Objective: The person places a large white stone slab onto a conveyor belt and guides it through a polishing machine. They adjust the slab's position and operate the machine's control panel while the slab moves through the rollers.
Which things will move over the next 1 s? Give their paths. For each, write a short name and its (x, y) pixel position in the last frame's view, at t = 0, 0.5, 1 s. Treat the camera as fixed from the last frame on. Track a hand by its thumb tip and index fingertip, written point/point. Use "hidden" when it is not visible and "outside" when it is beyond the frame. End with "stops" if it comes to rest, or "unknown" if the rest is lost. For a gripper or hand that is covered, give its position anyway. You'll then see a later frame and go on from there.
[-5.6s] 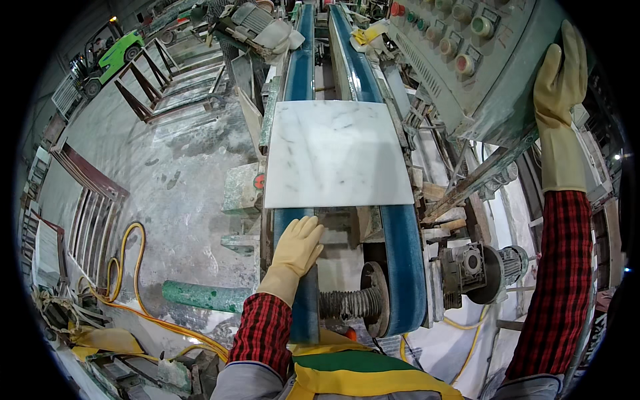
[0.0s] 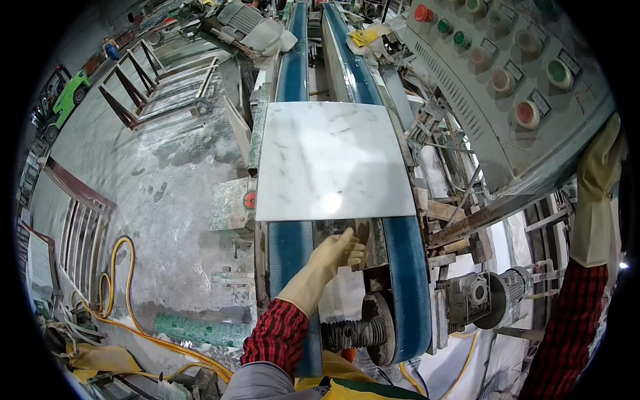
left hand: (352, 229)/(357, 239) (338, 211)/(354, 218) (353, 219)/(361, 229)

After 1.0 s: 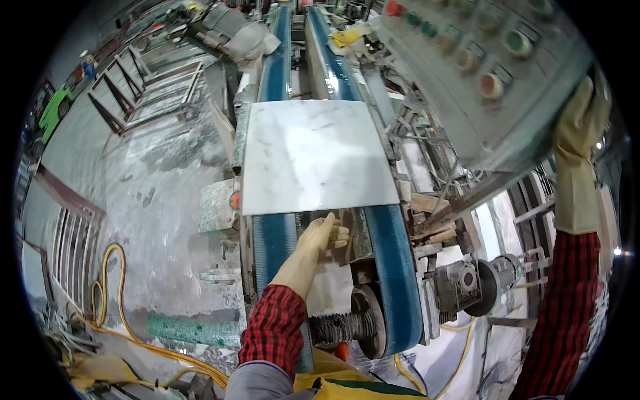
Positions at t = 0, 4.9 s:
left hand: (334, 211)/(343, 222) (307, 272)/(306, 250)

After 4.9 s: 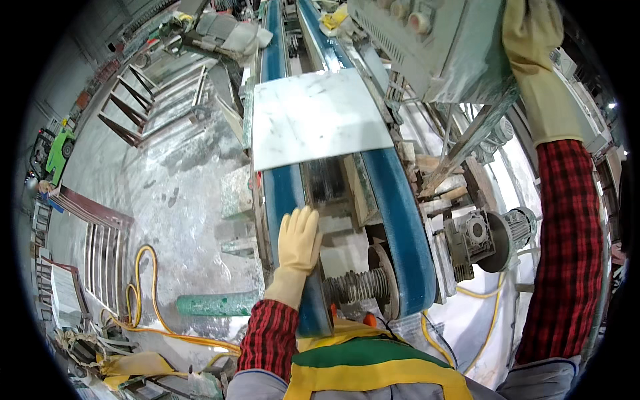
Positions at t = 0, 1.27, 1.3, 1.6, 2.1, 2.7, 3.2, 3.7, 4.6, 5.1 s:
square white marble slab: (315, 115) (304, 110) (305, 109) (305, 108) (305, 107) (307, 88) stops
left hand: (319, 234)/(315, 212) (325, 160)/(317, 138) (324, 160)/(317, 138) (325, 156)/(318, 135) (330, 151)/(324, 134) outside outside (329, 123)/(326, 103) (323, 245)/(318, 225) (323, 239)/(318, 218)

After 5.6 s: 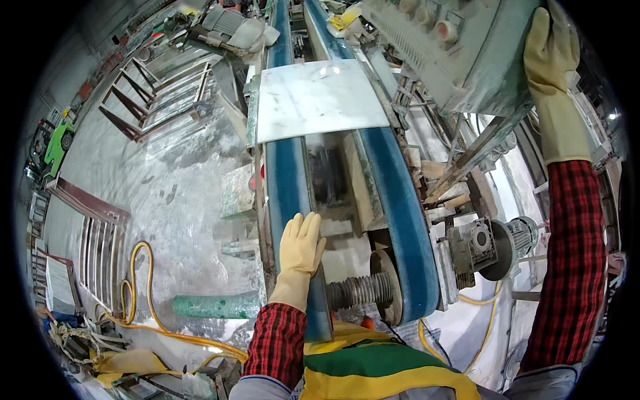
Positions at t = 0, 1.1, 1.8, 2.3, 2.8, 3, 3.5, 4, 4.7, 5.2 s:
left hand: (323, 240)/(318, 217) (323, 229)/(319, 206) (328, 223)/(325, 200) (329, 281)/(331, 260) (330, 275)/(329, 258) unknown

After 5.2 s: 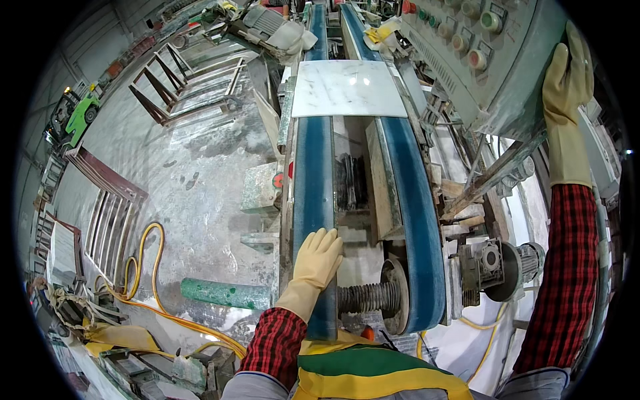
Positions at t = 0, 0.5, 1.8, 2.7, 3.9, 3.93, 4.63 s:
left hand: (343, 256)/(344, 238) (344, 251)/(345, 234) (345, 240)/(346, 223) (344, 232)/(345, 216) (343, 222)/(344, 206) (343, 222)/(344, 206) (342, 215)/(344, 201)

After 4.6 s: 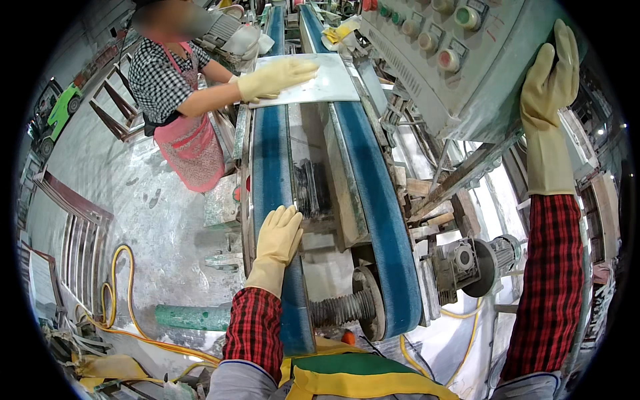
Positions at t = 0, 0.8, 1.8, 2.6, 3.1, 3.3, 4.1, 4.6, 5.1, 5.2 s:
left hand: (300, 230)/(300, 215) (305, 241)/(305, 227) outside outside outside outside outside outside stops
right hand: (549, 41)/(555, 22) (546, 41)/(553, 23) (399, 218)/(395, 195) outside outside outside outside outside outside outside

